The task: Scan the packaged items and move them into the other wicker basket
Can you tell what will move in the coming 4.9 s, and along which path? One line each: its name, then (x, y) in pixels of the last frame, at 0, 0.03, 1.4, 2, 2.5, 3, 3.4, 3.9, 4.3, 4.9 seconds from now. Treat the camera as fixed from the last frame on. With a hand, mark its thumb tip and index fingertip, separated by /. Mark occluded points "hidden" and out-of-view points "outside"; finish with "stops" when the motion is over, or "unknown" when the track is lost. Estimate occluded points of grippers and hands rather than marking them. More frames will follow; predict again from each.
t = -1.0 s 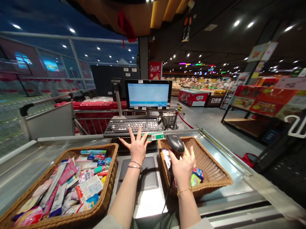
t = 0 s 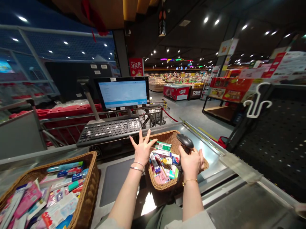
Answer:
black handheld barcode scanner: (185, 142) (186, 142) (131, 145) (106, 153) (98, 154) (100, 154) (101, 154) (103, 153) (104, 153) (109, 153)
green and white gum pack: (164, 147) (164, 148) (155, 153) stops
red and blue candy stick: (70, 172) (70, 172) (70, 172) (70, 172) (70, 172) (70, 172) (74, 170) (75, 171) (75, 168) (90, 156)
left hand: (155, 147)/(157, 140) (156, 148)/(159, 140) (110, 157)/(101, 145) (67, 178)/(62, 168) (60, 181)/(65, 173) (65, 173)/(69, 175) (69, 175)/(70, 174) (74, 178)/(75, 175) (69, 173)/(72, 169) (84, 160)/(86, 156)
right hand: (180, 146)/(184, 147) (181, 146)/(184, 147) (127, 152)/(133, 150) (103, 161)/(107, 159) (96, 162)/(100, 160) (97, 163)/(102, 160) (98, 163)/(102, 161) (100, 163)/(104, 161) (101, 162)/(106, 161) (106, 161)/(111, 158)

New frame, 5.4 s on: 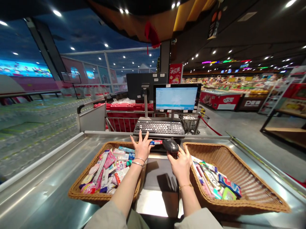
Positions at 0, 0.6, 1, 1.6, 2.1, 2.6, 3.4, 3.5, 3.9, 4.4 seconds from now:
black handheld barcode scanner: (171, 146) (176, 147) (175, 148) (174, 148) (174, 148) (181, 147) (210, 148) (215, 149) (230, 152) (238, 155)
red and blue candy stick: (156, 142) (160, 141) (161, 140) (162, 140) (162, 140) (165, 140) (182, 141) (185, 142) (195, 146) (203, 157)
left hand: (153, 144)/(153, 141) (157, 143)/(157, 140) (158, 143)/(159, 139) unknown
right hand: (170, 152)/(171, 151) (175, 154)/(177, 152) (175, 155)/(176, 152) (175, 155)/(175, 152) (175, 156)/(174, 153) (180, 154)/(181, 151) (207, 154)/(208, 154) (212, 155)/(213, 156) (225, 158)/(228, 160) (234, 162)/(237, 163)

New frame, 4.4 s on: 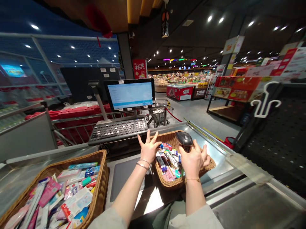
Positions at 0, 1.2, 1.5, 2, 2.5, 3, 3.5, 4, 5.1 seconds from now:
black handheld barcode scanner: (184, 139) (187, 141) (179, 139) (150, 143) (120, 155) (109, 161) stops
left hand: (160, 147)/(162, 144) (169, 145)/(169, 138) (161, 145)/(159, 137) (138, 155)/(133, 143) (104, 169)/(100, 158) (90, 176)/(88, 165) (92, 178)/(90, 168) (95, 180)/(93, 174) (81, 176)/(81, 177)
right hand: (181, 146)/(184, 146) (185, 147)/(188, 148) (177, 147)/(179, 147) (148, 151)/(152, 150) (120, 164)/(124, 160) (110, 169)/(113, 166) stops

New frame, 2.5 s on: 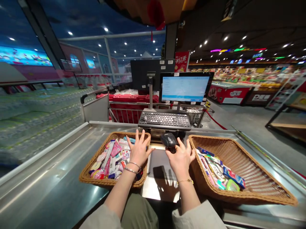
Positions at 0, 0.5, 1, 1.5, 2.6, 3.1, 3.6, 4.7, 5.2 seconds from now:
black handheld barcode scanner: (169, 141) (158, 142) (156, 142) (155, 142) (155, 142) (154, 143) (154, 143) (157, 142) (168, 140)
blue candy pack: (141, 146) (141, 146) (141, 146) (141, 146) (138, 143) (140, 138) (143, 136) (147, 134) (153, 134)
left hand: (154, 148)/(151, 137) (140, 149)/(139, 139) (139, 150)/(138, 143) (140, 153)/(138, 148) (135, 146)/(134, 146) (137, 142)/(137, 140) (140, 140)/(139, 138) (145, 139)/(144, 136) (151, 138)/(150, 135)
right hand: (169, 149)/(171, 147) (159, 149)/(160, 148) (157, 149)/(158, 147) (156, 148)/(157, 147) (156, 149)/(157, 148) (156, 149)/(156, 149) (155, 150)/(157, 149) (159, 149)/(159, 149) (168, 147)/(170, 144)

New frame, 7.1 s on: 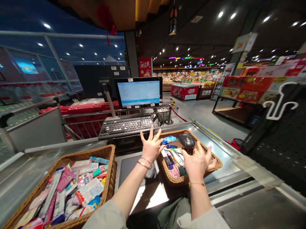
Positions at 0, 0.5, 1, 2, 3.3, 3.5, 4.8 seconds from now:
black handheld barcode scanner: (187, 141) (196, 143) (198, 143) (150, 144) (124, 151) (125, 152) (128, 151)
blue candy pack: (169, 140) (176, 151) (175, 158) (173, 164) stops
left hand: (164, 145)/(164, 141) (173, 152)/(174, 149) (176, 151)/(178, 143) (131, 154)/(128, 144) (102, 169)/(100, 167) (103, 170)/(99, 168) (97, 173)/(96, 171)
right hand: (184, 148)/(187, 149) (192, 148)/(195, 149) (194, 148)/(197, 150) (148, 152)/(152, 150) (122, 160)/(126, 160) (124, 159)/(127, 160) (127, 158)/(130, 159)

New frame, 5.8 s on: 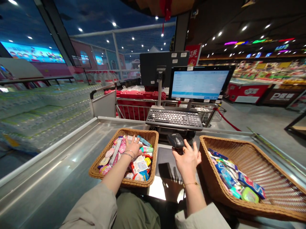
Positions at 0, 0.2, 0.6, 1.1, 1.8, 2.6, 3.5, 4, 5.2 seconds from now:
black handheld barcode scanner: (176, 141) (176, 141) (177, 141) (177, 142) (183, 143) (183, 145) (181, 146) (198, 145) (253, 157)
mint green tube with teal cap: (146, 149) (146, 149) (147, 148) (150, 136) (169, 133) (175, 132) (174, 132) (181, 133) (226, 145)
left hand: (145, 153)/(143, 147) (144, 154)/(144, 148) (143, 151)/(144, 146) (145, 139)/(146, 135) (163, 137)/(163, 131) (167, 136)/(168, 130) (167, 136)/(167, 129) (172, 137)/(173, 130) (210, 148)/(212, 140)
right hand: (175, 148)/(177, 150) (175, 149)/(177, 150) (176, 148)/(178, 149) (176, 149)/(178, 148) (183, 151)/(184, 152) (185, 154)/(185, 152) (184, 155)/(184, 155) (197, 154)/(199, 152) (247, 166)/(250, 168)

